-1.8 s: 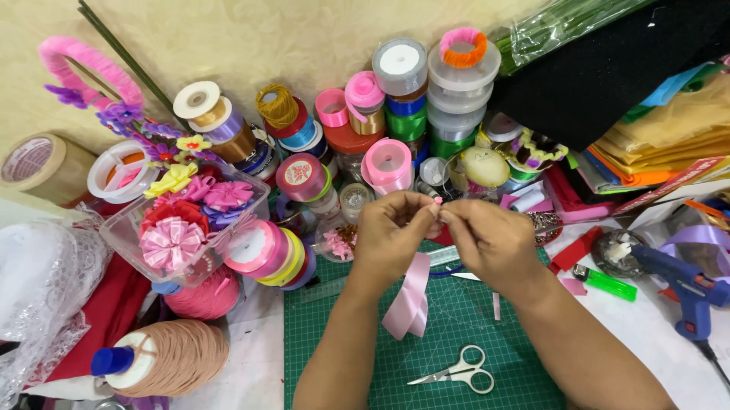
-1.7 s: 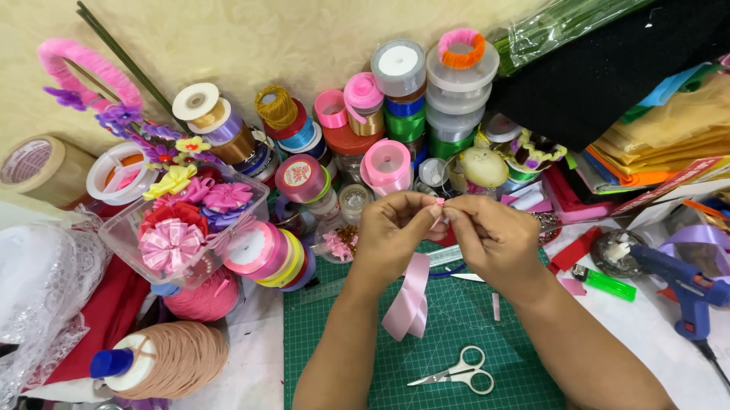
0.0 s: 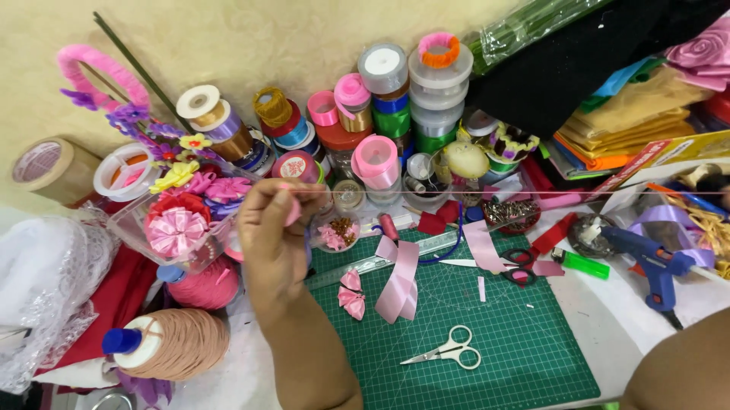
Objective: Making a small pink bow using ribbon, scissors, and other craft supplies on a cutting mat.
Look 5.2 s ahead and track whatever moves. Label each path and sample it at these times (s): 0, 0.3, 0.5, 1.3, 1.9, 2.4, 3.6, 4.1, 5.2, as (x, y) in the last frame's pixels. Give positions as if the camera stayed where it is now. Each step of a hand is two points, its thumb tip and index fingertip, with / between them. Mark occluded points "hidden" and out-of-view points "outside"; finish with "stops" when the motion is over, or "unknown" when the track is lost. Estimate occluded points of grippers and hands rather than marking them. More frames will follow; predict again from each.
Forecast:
small folded pink ribbon piece: (292, 207) (352, 200) (380, 197) (427, 229) (427, 231) (430, 224) (430, 227) (432, 229) hidden
needle with pink thread: hidden hidden (565, 184) (441, 220) (438, 217) (442, 215) (437, 211) (440, 214) (536, 226)
left hand: (289, 194)/(292, 190) (349, 187)/(356, 184) (378, 183)/(385, 180) (433, 215)/(436, 208) (435, 216)/(437, 210) (430, 211)/(433, 207) (435, 214)/(437, 211) (435, 219)/(436, 217) (373, 180)/(372, 182)

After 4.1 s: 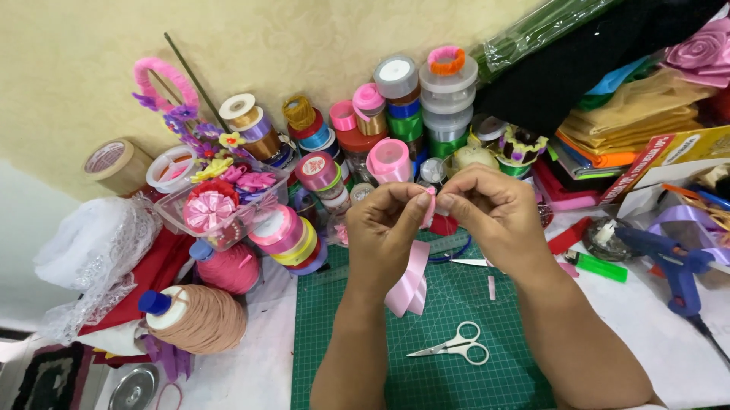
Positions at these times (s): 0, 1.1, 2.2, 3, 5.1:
small folded pink ribbon piece: (430, 206) hidden (421, 192) (424, 194) (437, 201)
needle with pink thread: (439, 195) (546, 228) (426, 183) (429, 183) (543, 222)
left hand: (432, 196)/(434, 196) (381, 170)/(381, 172) (417, 185)/(426, 187) (421, 186)/(429, 186) (436, 198)/(439, 198)
right hand: (439, 195)/(437, 200) (724, 319)/(675, 325) (433, 187)/(424, 181) (435, 188)/(429, 182) (637, 166)/(638, 175)

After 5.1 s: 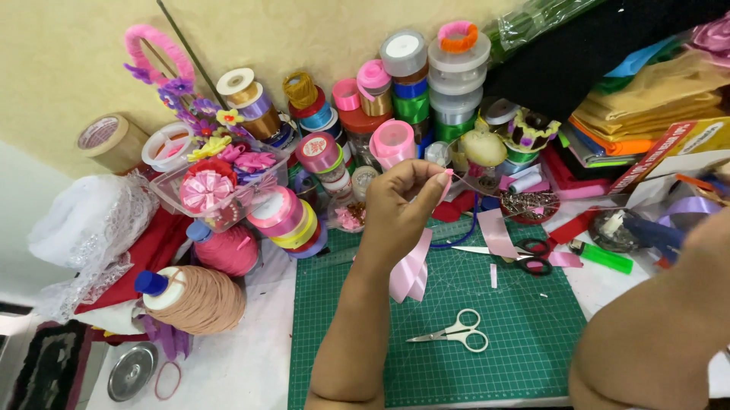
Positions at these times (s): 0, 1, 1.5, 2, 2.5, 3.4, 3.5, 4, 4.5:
small folded pink ribbon piece: (446, 182) (444, 176) (456, 181) (459, 183) (415, 162) (429, 181) (428, 181) (431, 183) (438, 189)
needle with pink thread: (559, 206) (459, 175) (462, 180) (498, 146) (553, 168) (439, 170) (438, 170) (440, 172) (446, 180)
left hand: (446, 179)/(449, 179) (442, 176)/(445, 180) (452, 183)/(454, 188) (457, 185)/(454, 188) (413, 165)/(415, 167) (426, 174)/(433, 177) (426, 173)/(433, 177) (429, 174)/(435, 175) (442, 180)/(445, 181)
right hand: (666, 147)/(667, 157) (463, 183)/(462, 161) (464, 179)/(458, 159) (514, 137)/(511, 129) (625, 113)/(633, 105) (445, 177)/(436, 168) (446, 176)/(433, 168) (448, 176)/(436, 169) (446, 183)/(447, 175)

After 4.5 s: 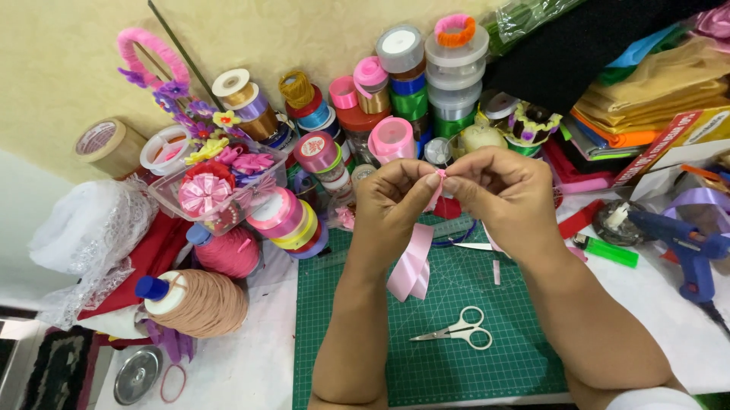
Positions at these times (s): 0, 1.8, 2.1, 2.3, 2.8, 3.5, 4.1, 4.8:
small folded pink ribbon piece: (437, 188) (431, 194) (430, 191) (431, 186) (432, 187) (435, 190) (448, 191) (413, 192)
needle with pink thread: (445, 179) hidden (590, 140) (465, 174) (448, 172) (446, 177) (460, 178) (565, 171)
left hand: (441, 178)/(444, 179) (434, 184)/(437, 188) (431, 182)/(434, 187) (431, 177)/(436, 183) (432, 176)/(435, 184) (441, 180)/(444, 178) (449, 192)/(448, 191) (416, 197)/(416, 197)

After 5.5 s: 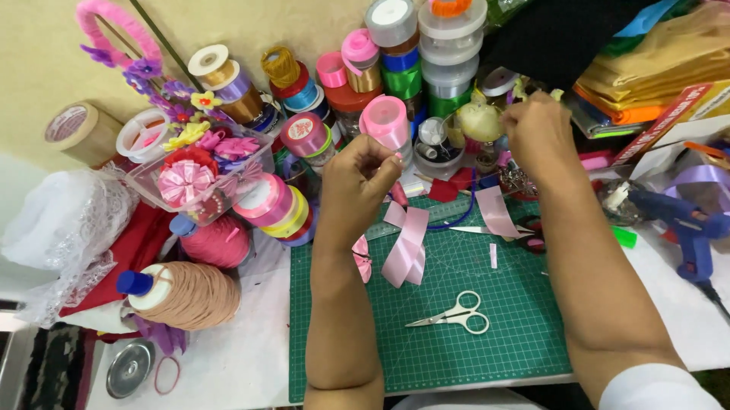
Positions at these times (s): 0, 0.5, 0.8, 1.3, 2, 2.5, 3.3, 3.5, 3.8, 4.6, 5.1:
small folded pink ribbon piece: (398, 158) (401, 167) (393, 160) (383, 160) (397, 157) (405, 159) (397, 158) (384, 155) (393, 153) (450, 142) (452, 143)
small white scissors: (453, 315) (453, 315) (453, 315) (453, 315) (447, 237) (442, 229) (451, 228) (462, 270) (472, 282) stops
left hand: (397, 162)/(396, 164) (398, 170)/(397, 177) (392, 163)/(392, 175) (384, 162)/(386, 169) (394, 155)/(398, 156) (408, 159)/(410, 158) (398, 154)/(400, 156) (385, 146)/(383, 146) (393, 140)/(385, 145) (446, 146)/(434, 133) (436, 135)/(435, 141)
right hand: (515, 120)/(505, 122) (483, 116)/(489, 96) (465, 285)/(464, 279) (487, 317)/(481, 299) (436, 256)/(455, 257) (427, 237)/(441, 252) (437, 244)/(449, 255) (479, 278)/(486, 271) (463, 257)/(459, 228) (446, 153)/(452, 120) (444, 154)/(448, 121)

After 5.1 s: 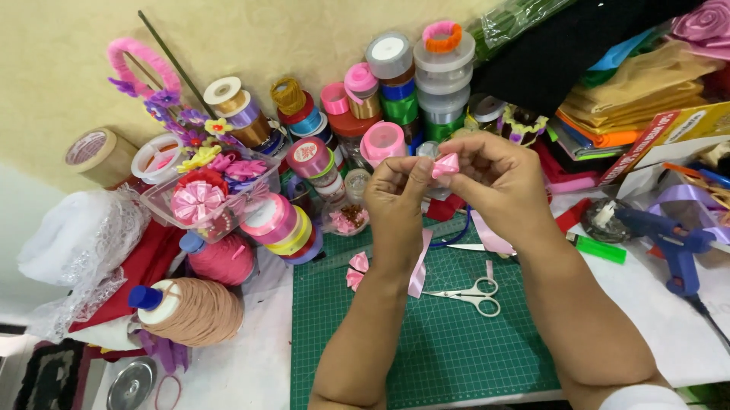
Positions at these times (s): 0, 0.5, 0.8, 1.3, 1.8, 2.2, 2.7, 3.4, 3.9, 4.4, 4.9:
small folded pink ribbon piece: (445, 165) (458, 165) (454, 160) (460, 164) (440, 160) (442, 159) (438, 168) (429, 172) (428, 186) (435, 196) (427, 185)
left hand: (430, 158)/(429, 164) (454, 169)/(441, 168) (444, 163)/(434, 165) (454, 165)/(439, 168) (426, 157)/(418, 159) (444, 164)/(432, 147) (444, 164)/(446, 162) (430, 175)/(419, 150) (428, 200)/(391, 138) (433, 215)/(409, 144) (424, 197)/(402, 142)
right hand: (438, 176)/(441, 146) (454, 166)/(448, 146) (453, 165)/(451, 141) (449, 171)/(448, 141) (453, 171)/(452, 138) (445, 170)/(444, 146) (444, 173)/(440, 150) (432, 175)/(436, 162) (424, 186)/(425, 170) (432, 192)/(427, 181) (437, 180)/(427, 171)

